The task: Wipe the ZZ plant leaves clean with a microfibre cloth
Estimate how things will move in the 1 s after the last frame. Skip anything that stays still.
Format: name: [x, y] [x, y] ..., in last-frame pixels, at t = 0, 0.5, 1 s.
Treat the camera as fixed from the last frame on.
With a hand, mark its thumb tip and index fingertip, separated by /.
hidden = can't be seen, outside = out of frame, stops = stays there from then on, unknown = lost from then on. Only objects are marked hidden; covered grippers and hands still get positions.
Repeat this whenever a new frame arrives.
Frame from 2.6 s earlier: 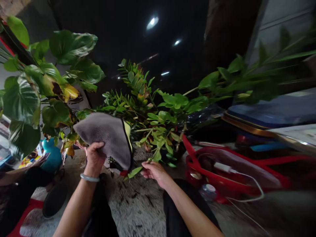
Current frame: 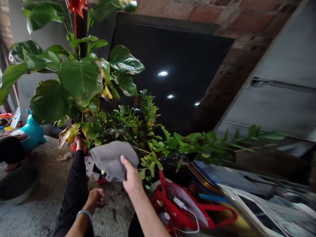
grey and yellow microfibre cloth: [115, 160] [104, 188] [111, 204]
left hand: [104, 192]/[101, 192] [95, 180]/[100, 182] [101, 185]/[100, 183]
right hand: [121, 158]/[121, 155] [108, 188]/[110, 183] [119, 217]/[119, 201]

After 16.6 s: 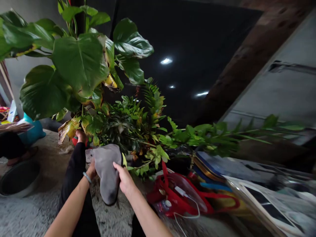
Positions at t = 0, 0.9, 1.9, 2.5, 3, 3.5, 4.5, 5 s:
grey and yellow microfibre cloth: [108, 171] [138, 171] [128, 183] [127, 149] [138, 164] [132, 160] [148, 123] [152, 120]
left hand: [105, 159]/[102, 160] [148, 236]/[145, 208] [127, 188]/[124, 184] [130, 158]/[121, 148] [137, 161]/[132, 155] [133, 153]/[131, 151] [146, 127]/[143, 125] [148, 123]/[146, 122]
right hand: [113, 161]/[114, 163] [141, 171]/[145, 171] [140, 189]/[139, 192] [147, 164]/[149, 164] [153, 165]/[150, 160] [154, 166]/[150, 162] stops

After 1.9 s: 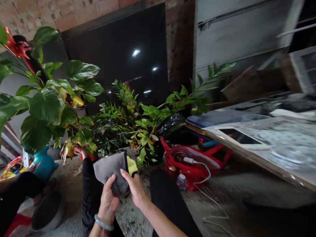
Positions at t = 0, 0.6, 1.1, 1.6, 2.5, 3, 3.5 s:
grey and yellow microfibre cloth: [114, 171] [104, 147] [122, 155] [118, 154] [116, 122] [118, 119] [111, 125]
left hand: [115, 175]/[112, 173] [106, 152]/[101, 148] [119, 153]/[116, 150] [116, 148]/[116, 148] [114, 125]/[114, 125] [115, 122]/[114, 122] [106, 127]/[106, 127]
right hand: [121, 171]/[125, 174] [137, 153]/[140, 152] [140, 151]/[138, 149] [141, 151]/[138, 150] [140, 152]/[137, 152] stops

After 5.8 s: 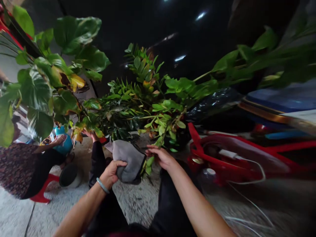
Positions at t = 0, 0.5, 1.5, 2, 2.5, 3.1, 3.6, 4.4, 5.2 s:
grey and yellow microfibre cloth: [128, 161] [115, 140] hidden hidden hidden [114, 124] [115, 120] [128, 151] [122, 117]
left hand: [125, 163]/[125, 159] [110, 143]/[109, 139] unknown
right hand: [148, 150]/[148, 147] [154, 154]/[153, 148] [157, 154]/[158, 151] [156, 154]/[158, 153] [154, 154]/[157, 152] stops

